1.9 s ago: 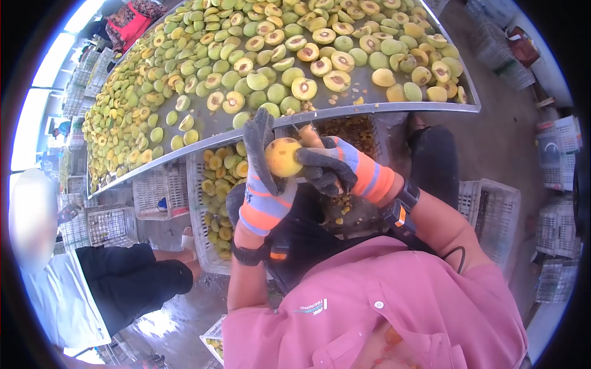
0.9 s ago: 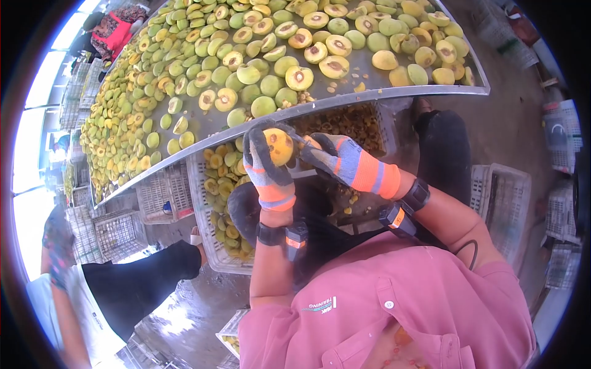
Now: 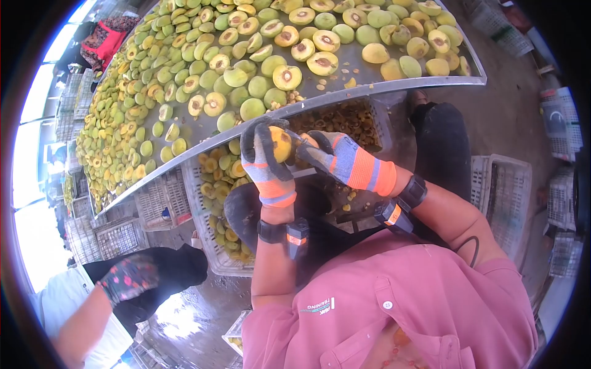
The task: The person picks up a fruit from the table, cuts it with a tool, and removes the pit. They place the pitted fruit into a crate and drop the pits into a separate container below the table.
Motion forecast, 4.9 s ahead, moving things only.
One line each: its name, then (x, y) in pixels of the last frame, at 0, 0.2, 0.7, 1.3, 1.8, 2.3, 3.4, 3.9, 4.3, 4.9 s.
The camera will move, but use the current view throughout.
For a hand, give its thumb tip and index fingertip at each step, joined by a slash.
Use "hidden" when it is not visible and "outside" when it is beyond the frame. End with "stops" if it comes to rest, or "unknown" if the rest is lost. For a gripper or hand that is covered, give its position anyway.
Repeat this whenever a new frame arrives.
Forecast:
wooden-handled pitting tool: (306, 140) (307, 140) (310, 145) (317, 145) (320, 147) (333, 155) (341, 135) (330, 140) stops
blemished yellow peach half: (277, 144) (277, 143) (281, 142) (287, 142) (292, 141) (308, 152) (291, 144) (309, 142) stops
left hand: (283, 137)/(266, 120) (282, 129)/(272, 120) (283, 126)/(279, 119) (294, 129)/(286, 119) (302, 135)/(293, 119) (322, 164)/(322, 132) (294, 140)/(285, 118) (299, 131)/(301, 120) (302, 129)/(310, 125) (304, 129)/(310, 132)
right hand: (303, 155)/(298, 155) (304, 156)/(300, 156) (307, 163)/(302, 156) (317, 163)/(320, 164) (320, 166)/(317, 161) (335, 172)/(334, 165) (339, 152)/(336, 150) (331, 157)/(329, 151) (330, 157)/(331, 145) (329, 157)/(323, 146)

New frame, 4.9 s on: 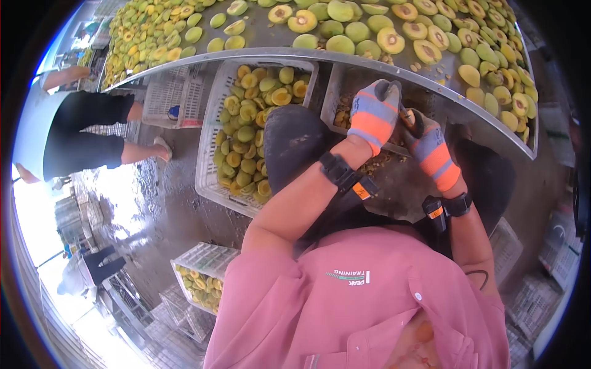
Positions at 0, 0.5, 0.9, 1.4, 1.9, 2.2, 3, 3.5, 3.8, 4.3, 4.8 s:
wooden-handled pitting tool: (407, 117) (407, 123) (420, 113) (419, 120) (421, 117) (422, 114) (418, 120) (430, 130) (430, 131) (404, 130) (432, 115)
blemished yellow peach half: (400, 109) (399, 107) (398, 105) (401, 100) (404, 95) (410, 96) (413, 106) (418, 118) (399, 112) hidden hidden
left hand: (396, 91)/(397, 97) (394, 92)/(393, 100) (396, 80)/(405, 86) (410, 98)/(418, 93) (403, 83)/(408, 79) (406, 89)/(412, 77) (412, 93)/(417, 94) (420, 105)/(425, 104) (411, 108)/(406, 108) (273, 75)/(273, 75) (312, 55)/(312, 54)
right hand: (401, 129)/(400, 116) (396, 132)/(394, 124) (413, 124)/(410, 128) (411, 133)/(406, 130) (414, 132)/(406, 129) (415, 129)/(411, 133) (411, 136)/(406, 135) (432, 145)/(420, 152) (429, 142)/(422, 152) (397, 135)/(396, 134) (424, 123)/(421, 119)

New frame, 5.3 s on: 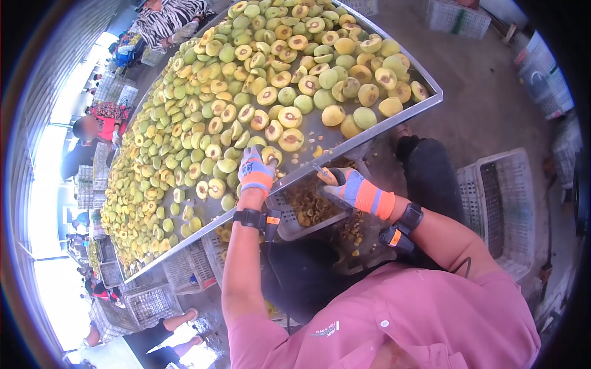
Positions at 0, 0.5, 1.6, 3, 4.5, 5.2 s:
wooden-handled pitting tool: (327, 175) (322, 170) (317, 186) (329, 218) (314, 190) (307, 178)
yellow-green peach half: (272, 156) (303, 185) (296, 185) (304, 216) hidden hidden
green peach half: (227, 164) (227, 164) (227, 164) (227, 164) (225, 166) (252, 176)
left hand: (274, 159)/(253, 144) (293, 178)/(292, 169) (285, 180)/(292, 168) (311, 206)/(319, 197) (225, 167)/(222, 160) (294, 184)/(295, 177)
right hand: (321, 189)/(320, 181) (315, 186)/(313, 184) (311, 202)/(308, 196) (334, 235)/(333, 236) (307, 204)/(318, 210) (302, 189)/(301, 176)

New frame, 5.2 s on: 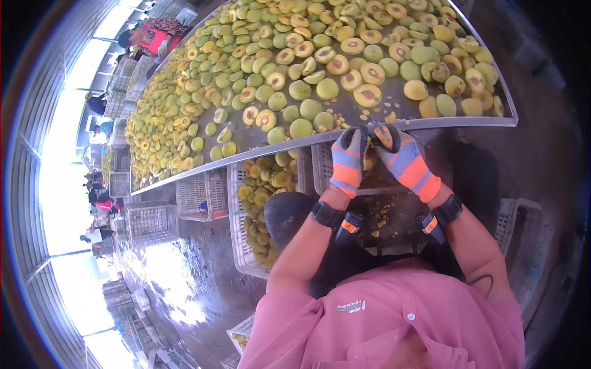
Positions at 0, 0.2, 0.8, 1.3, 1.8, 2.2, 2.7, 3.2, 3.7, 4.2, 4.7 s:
wooden-handled pitting tool: (383, 137) (375, 146) (376, 150) (375, 156) (369, 171) (369, 178) (382, 174) (391, 156) (381, 162) (378, 163) (380, 156)
green peach half: (323, 113) (332, 120) (362, 143) (366, 147) (364, 149) (363, 150) (361, 151) (333, 148) (260, 186) hidden hidden
yellow-green peach half: (265, 120) (265, 120) (265, 120) (265, 120) (265, 120) (265, 120) (265, 120) (265, 120) (265, 120) (265, 120) (279, 111)
left hand: (366, 138)/(368, 132) (349, 127)/(354, 124) (350, 136)/(350, 120) (356, 132)/(365, 133) (368, 145)/(368, 152) (373, 145)/(365, 144) (378, 153)/(386, 148) (330, 132)/(338, 132) (248, 177)/(258, 171) (263, 130)/(249, 123) (287, 110)/(280, 107)
right hand: (374, 146)/(376, 132) (370, 155)/(370, 140) (370, 166)/(367, 156) (368, 168)/(363, 156) (362, 185)/(363, 183) (359, 189)/(361, 187) (384, 186)/(375, 187) (383, 164)/(383, 171) (370, 173)/(379, 181) (368, 173)/(374, 180) (371, 169)/(369, 165)

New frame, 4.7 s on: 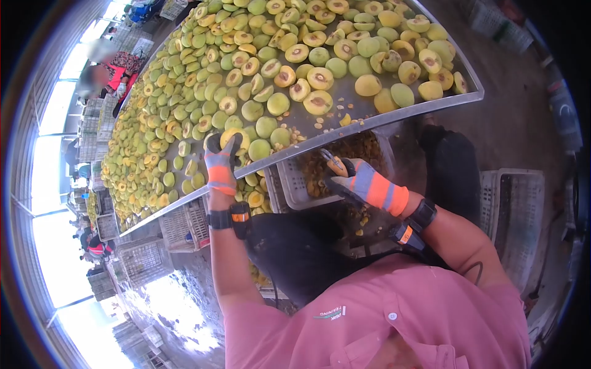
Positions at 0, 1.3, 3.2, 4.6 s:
wooden-handled pitting tool: (337, 166) (333, 168) (342, 151) (337, 162)
yellow-green peach half: (232, 139) (315, 162) (322, 152) (317, 158)
left hand: (238, 137)/(231, 135) (317, 153)/(317, 146) (309, 143)/(318, 135) (309, 143)/(307, 133)
right hand: (329, 181)/(327, 176) (333, 181)/(328, 177) (331, 157)/(329, 166) (329, 180)/(328, 174)

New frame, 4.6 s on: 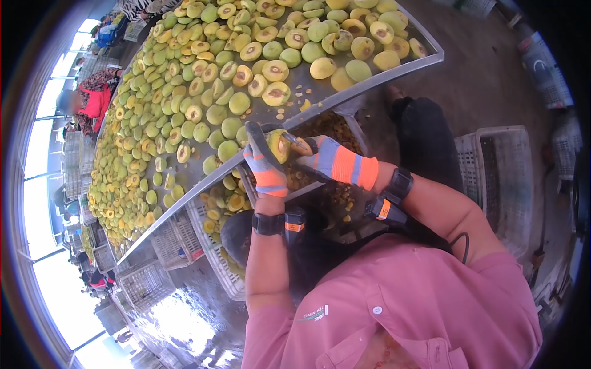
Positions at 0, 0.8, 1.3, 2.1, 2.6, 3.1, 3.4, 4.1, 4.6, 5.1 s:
wooden-handled pitting tool: (300, 146) (303, 152) (304, 153) (309, 154) (317, 149) (318, 168) (310, 154) (316, 141) (309, 143) (312, 158)
yellow-green peach half: (279, 146) (285, 150) (290, 153) (294, 142) (296, 135) (308, 153) (245, 161) hidden hidden hidden
green peach half: (228, 150) (228, 150) (228, 150) (228, 150) (228, 150) (228, 150) (228, 150) (228, 150) (206, 147) hidden
left hand: (267, 132)/(266, 124) (271, 130)/(280, 129) (281, 135)/(287, 132) (288, 132)/(293, 133) (304, 134)/(303, 123) (308, 145)/(313, 143) (219, 150)/(241, 146) (190, 185)/(188, 180) (210, 145)/(203, 143) (206, 223)/(212, 220)
right hand: (294, 165)/(293, 161) (305, 168)/(296, 162) (307, 170)/(301, 163) (308, 171)/(304, 166) (315, 172)/(316, 176) (322, 184)/(323, 191) (309, 171)/(315, 179) (306, 153)/(316, 162) (300, 156)/(312, 166) (311, 172)/(314, 178)

